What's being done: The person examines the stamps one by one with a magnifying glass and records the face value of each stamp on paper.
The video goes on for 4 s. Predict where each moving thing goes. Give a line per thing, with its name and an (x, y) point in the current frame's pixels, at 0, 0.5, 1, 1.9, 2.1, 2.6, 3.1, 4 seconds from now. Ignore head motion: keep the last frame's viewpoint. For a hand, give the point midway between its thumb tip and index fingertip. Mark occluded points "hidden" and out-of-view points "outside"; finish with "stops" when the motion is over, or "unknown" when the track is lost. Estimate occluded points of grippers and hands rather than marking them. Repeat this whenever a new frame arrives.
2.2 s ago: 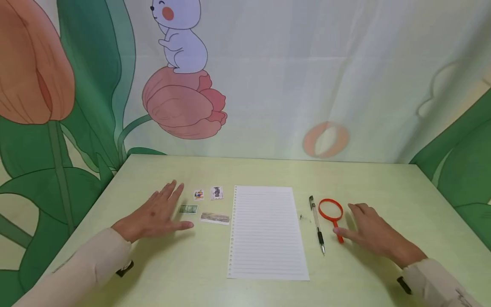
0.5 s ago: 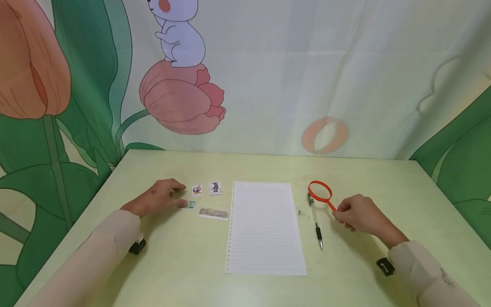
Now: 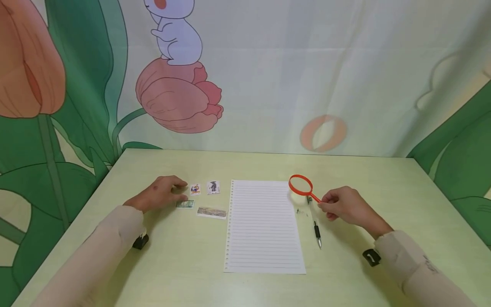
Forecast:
red magnifying glass: (305, 188) (290, 186) (270, 187) (244, 190) (241, 191) (226, 196) (213, 199) (206, 199)
right hand: (314, 204) (303, 199) (286, 198) (264, 197) (261, 198) (249, 200) (237, 201) (232, 201)

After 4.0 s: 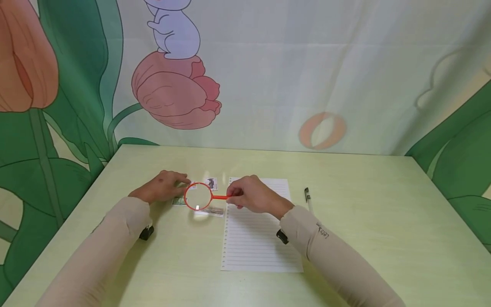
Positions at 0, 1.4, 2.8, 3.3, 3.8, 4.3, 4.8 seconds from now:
red magnifying glass: (204, 197) (250, 188) (304, 188) (322, 192) (329, 197) (327, 201) (325, 197)
left hand: (195, 185) (196, 185) (196, 185) (196, 185) (196, 184) (196, 183) (208, 180)
right hand: (230, 199) (269, 195) (314, 200) (330, 206) (335, 210) (333, 218) (319, 218)

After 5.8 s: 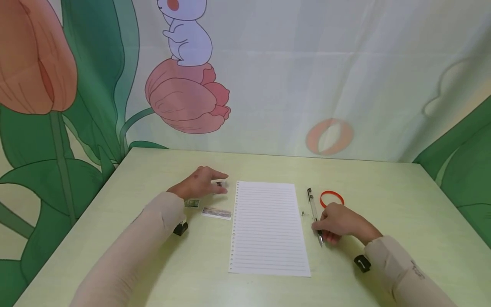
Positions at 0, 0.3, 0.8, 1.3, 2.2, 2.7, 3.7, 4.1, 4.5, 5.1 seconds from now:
clear pen with black grip: (315, 217) (310, 210) (297, 191) (280, 169) (263, 160) (267, 166) (266, 172) stops
left hand: (230, 182) (233, 184) (236, 185) (239, 187) stops
right hand: (312, 226) (307, 218) (293, 203) (274, 188) (249, 177) (250, 179) (252, 183) stops

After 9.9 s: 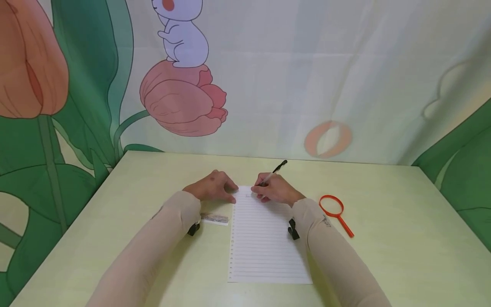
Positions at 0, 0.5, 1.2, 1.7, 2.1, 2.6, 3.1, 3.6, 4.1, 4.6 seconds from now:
clear pen with black grip: (269, 177) (269, 177) (271, 176) (269, 176) (268, 177) (271, 175) (271, 169) (278, 175) (283, 187) (292, 197)
left hand: (238, 192) (238, 192) (238, 192) (238, 192) (238, 192) (238, 191) (238, 190) (236, 191) (232, 194) (226, 195)
right hand: (254, 187) (253, 188) (255, 187) (254, 188) (253, 189) (257, 187) (259, 189) (272, 195) (281, 205) (290, 209)

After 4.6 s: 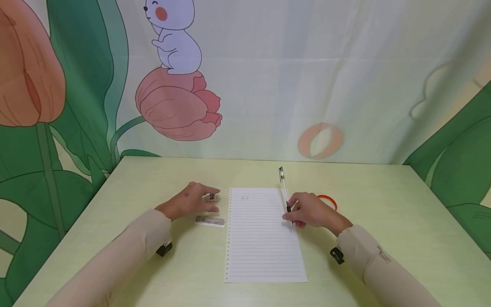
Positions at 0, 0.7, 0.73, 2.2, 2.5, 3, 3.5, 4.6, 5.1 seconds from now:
red magnifying glass: (328, 204) (328, 204) (328, 204) (328, 204) (328, 208) (327, 209) (318, 203) (294, 195) (284, 193)
clear pen with black grip: (286, 198) (295, 210) (295, 210) (302, 218) stops
left hand: (222, 197) (217, 199) (217, 199) (210, 196) stops
right hand: (284, 210) (293, 221) (294, 221) (317, 218) (326, 218) (329, 221) (320, 215) (300, 206) (291, 204)

